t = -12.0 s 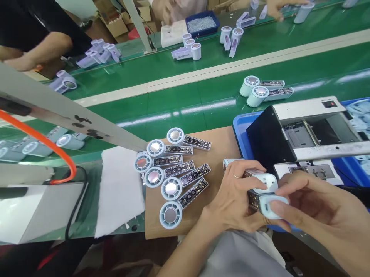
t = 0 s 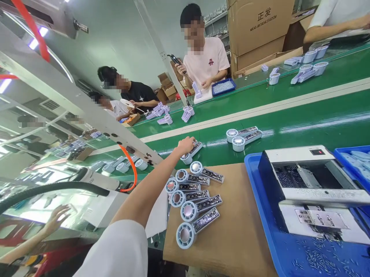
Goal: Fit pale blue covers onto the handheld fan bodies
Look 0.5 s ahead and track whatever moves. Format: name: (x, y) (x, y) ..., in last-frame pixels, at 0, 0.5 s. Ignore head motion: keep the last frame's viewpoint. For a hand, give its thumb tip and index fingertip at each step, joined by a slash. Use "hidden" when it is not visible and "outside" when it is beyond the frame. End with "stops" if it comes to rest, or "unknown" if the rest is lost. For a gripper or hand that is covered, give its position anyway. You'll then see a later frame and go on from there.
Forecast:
pair of pale blue fan bodies: (192, 152) (197, 146)
left hand: (196, 147)/(193, 143) (206, 140)/(200, 132)

